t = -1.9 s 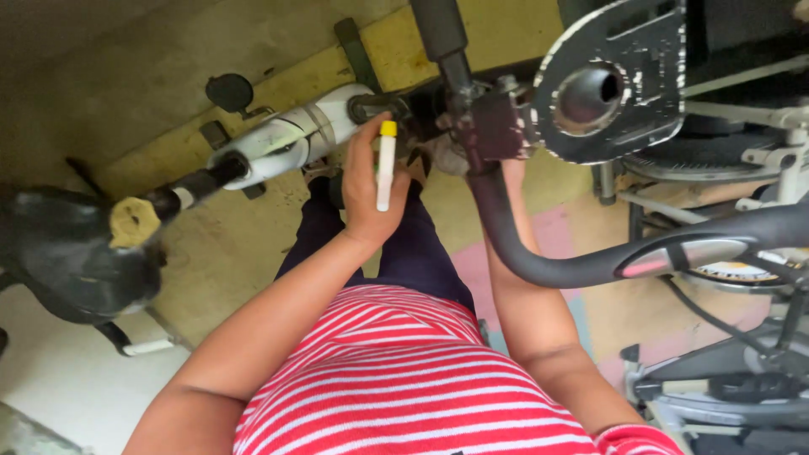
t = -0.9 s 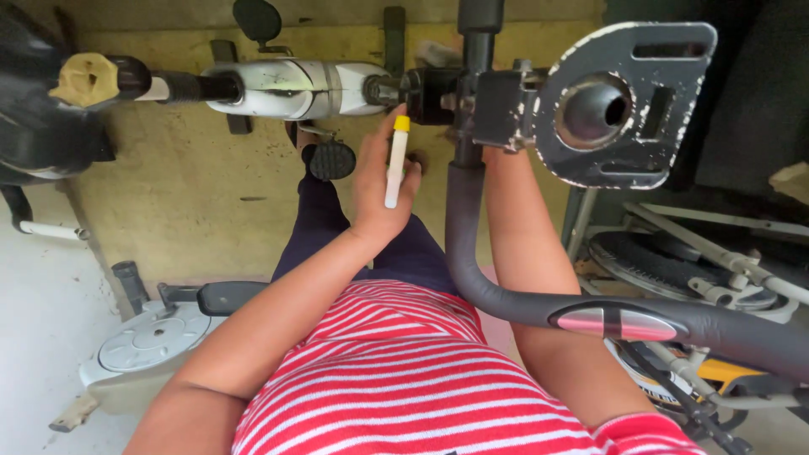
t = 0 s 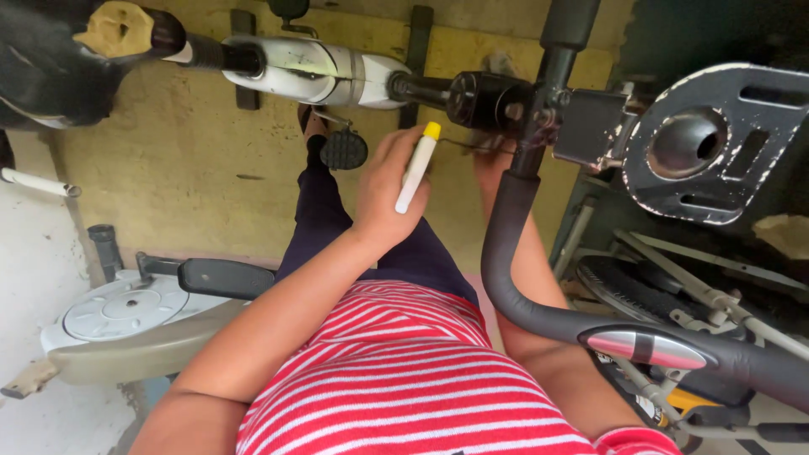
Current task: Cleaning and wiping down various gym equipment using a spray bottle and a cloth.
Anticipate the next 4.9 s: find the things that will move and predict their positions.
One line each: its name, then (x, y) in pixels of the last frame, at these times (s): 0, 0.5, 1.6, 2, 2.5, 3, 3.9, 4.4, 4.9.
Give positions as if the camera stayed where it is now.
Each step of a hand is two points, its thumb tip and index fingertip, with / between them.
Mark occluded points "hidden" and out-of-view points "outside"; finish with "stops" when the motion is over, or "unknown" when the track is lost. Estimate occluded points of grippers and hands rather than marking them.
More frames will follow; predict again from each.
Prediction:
green spray bottle with white and yellow nozzle: (410, 174) (394, 161) (326, 106) (344, 101) (364, 112) (386, 128) (357, 127) (336, 107) (324, 79)
gray cleaning cloth: (498, 66) (438, 164) (452, 65) (443, 145) (507, 72) (466, 81) (438, 122) (447, 67) (442, 102)
left hand: (418, 177)/(420, 125) (404, 167)/(410, 112) (350, 118)/(385, 70) (379, 121)/(411, 79) (389, 140)/(434, 96) (406, 150)/(436, 101) (367, 131)/(371, 86) (367, 122)/(388, 83) (352, 102)/(379, 58)
right hand: (520, 107)/(504, 101) (456, 160)/(451, 142) (424, 77)/(451, 52) (447, 142)/(493, 145) (511, 133)/(507, 67) (497, 78)/(469, 78) (481, 84)/(460, 76) (486, 27)/(449, 78) (485, 89)/(472, 78)

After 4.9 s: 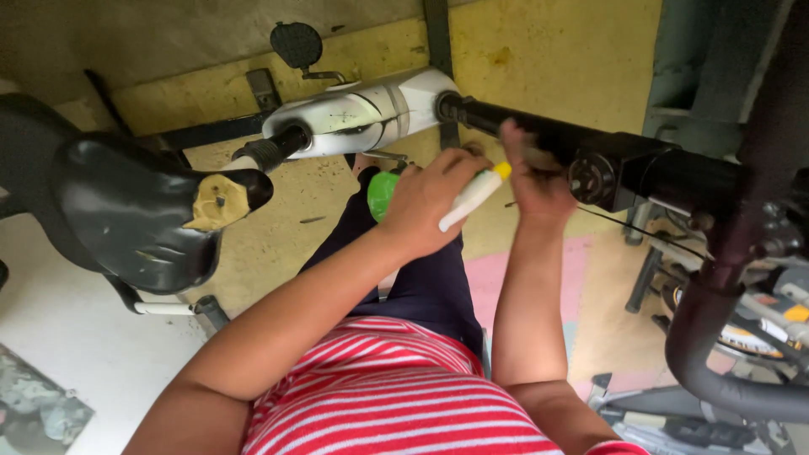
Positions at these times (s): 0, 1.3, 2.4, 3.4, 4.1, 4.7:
green spray bottle with white and yellow nozzle: (432, 197) (437, 216) (312, 328) (152, 346) (83, 338) (33, 353)
gray cleaning cloth: (537, 155) (523, 109) (293, 259) (97, 267) (52, 178) (110, 287)
left hand: (465, 208)/(485, 162) (470, 217)/(492, 185) (309, 314)/(281, 299) (156, 337)/(150, 325) (88, 326)/(72, 307) (45, 349)/(22, 327)
right hand: (587, 133)/(566, 122) (549, 62)/(522, 107) (310, 240)/(280, 232) (97, 285)/(81, 249) (60, 195)/(26, 155) (139, 310)/(97, 293)

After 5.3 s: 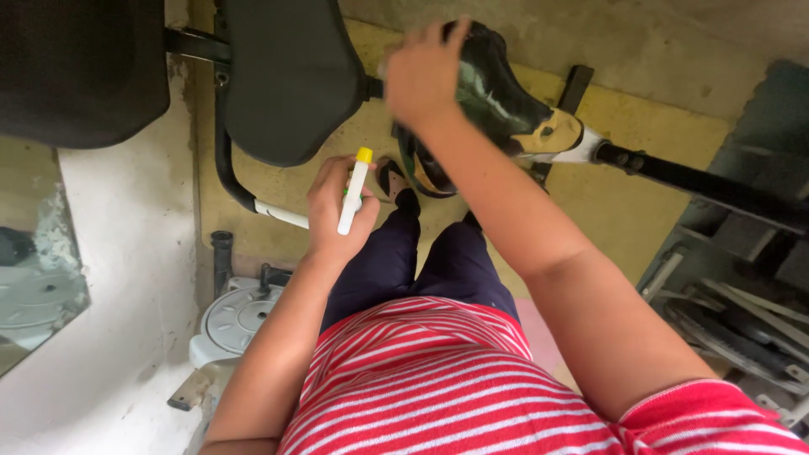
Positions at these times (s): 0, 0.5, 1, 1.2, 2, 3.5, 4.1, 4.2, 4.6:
green spray bottle with white and yellow nozzle: (351, 196) (387, 196) (405, 177) (421, 174) (483, 132) (488, 130) (457, 211) (431, 228) (302, 254)
gray cleaning cloth: (394, 61) (426, 186) (420, 111) (413, 46) (504, 43) (565, 91) (450, 107) (439, 97) (363, 118)
left hand: (361, 192)/(365, 168) (394, 190)/(402, 163) (412, 171)/(420, 139) (427, 165)/(438, 128) (485, 125)/(502, 87) (496, 122)/(507, 74) (473, 202)/(468, 169) (450, 224)/(448, 188) (325, 258)/(315, 214)
right hand: (401, 73)/(411, 49) (436, 200)/(421, 176) (409, 134)/(409, 93) (405, 70)/(416, 35) (477, 67)/(513, 46) (556, 110)/(571, 69) (453, 155)/(434, 114) (444, 140)/(436, 94) (359, 133)/(367, 108)

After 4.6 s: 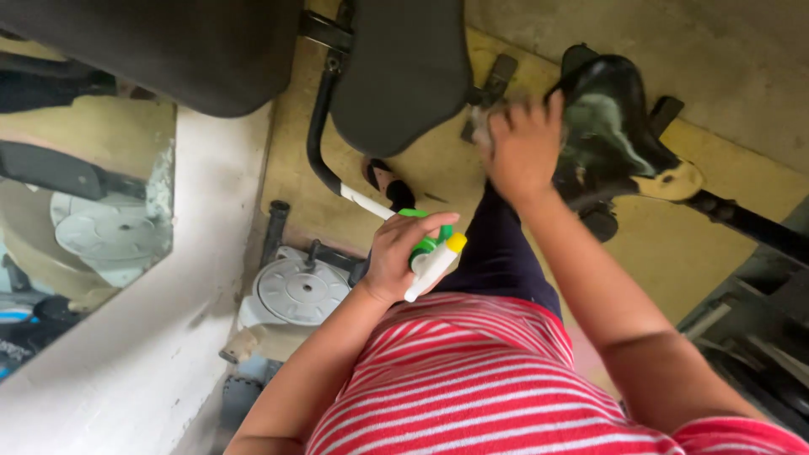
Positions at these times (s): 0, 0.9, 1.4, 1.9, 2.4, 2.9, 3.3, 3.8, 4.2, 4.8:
green spray bottle with white and yellow nozzle: (430, 250) (378, 147) (392, 151) (397, 164) (381, 185) (374, 179) (352, 164) (336, 89) (361, 104) (364, 132)
gray cleaning cloth: (487, 124) (446, 91) (435, 44) (423, 37) (347, 141) (347, 131) (347, 124) (392, 50) (463, 28) (459, 88)
left hand: (448, 257)/(453, 216) (391, 145)/(376, 110) (399, 147)/(385, 132) (404, 162)/(393, 152) (391, 171)/(374, 157) (385, 168)/(366, 155) (361, 154)/(344, 140) (344, 73)/(332, 57) (372, 93)/(363, 70) (390, 131)/(386, 112)
right hand: (478, 137)/(494, 116) (458, 80)/(449, 86) (430, 51)/(448, 33) (425, 38)/(440, 12) (356, 151)/(335, 136) unknown

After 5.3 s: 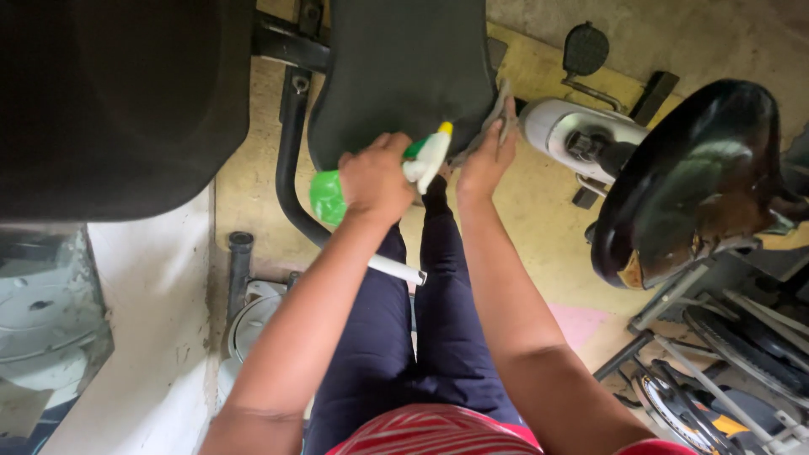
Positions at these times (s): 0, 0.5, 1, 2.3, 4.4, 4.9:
green spray bottle with white and yellow nozzle: (379, 177) (296, 232) (299, 253) (382, 80) (397, 30) (396, 24)
gray cleaning cloth: (496, 120) (467, 78) (385, 139) outside hidden hidden
left hand: (404, 182)/(408, 151) (323, 230)/(327, 204) (325, 250)/(318, 225) (393, 57)/(372, 18) (421, 23)/outside (420, 19)/outside
right hand: (499, 124)/(509, 101) (437, 111)/(451, 70) (397, 165)/(379, 139) outside unknown

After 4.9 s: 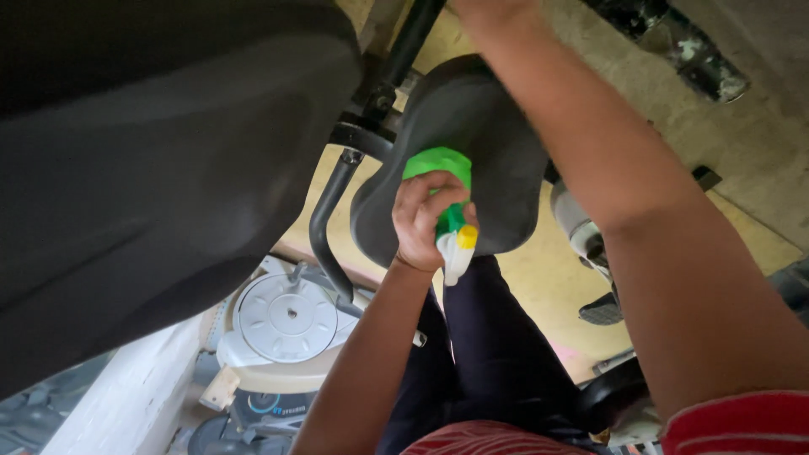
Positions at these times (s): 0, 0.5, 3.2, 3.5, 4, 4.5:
green spray bottle with white and yellow nozzle: (445, 206) (443, 201) (453, 209) (438, 232) (345, 254) (352, 267)
gray cleaning cloth: hidden (572, 22) hidden hidden (372, 110) (363, 109)
left hand: (469, 199)/(463, 189) (466, 193)/(460, 182) (482, 205)/(476, 189) (468, 229)/(454, 207) (356, 240)/(332, 231) (369, 253)/(343, 242)

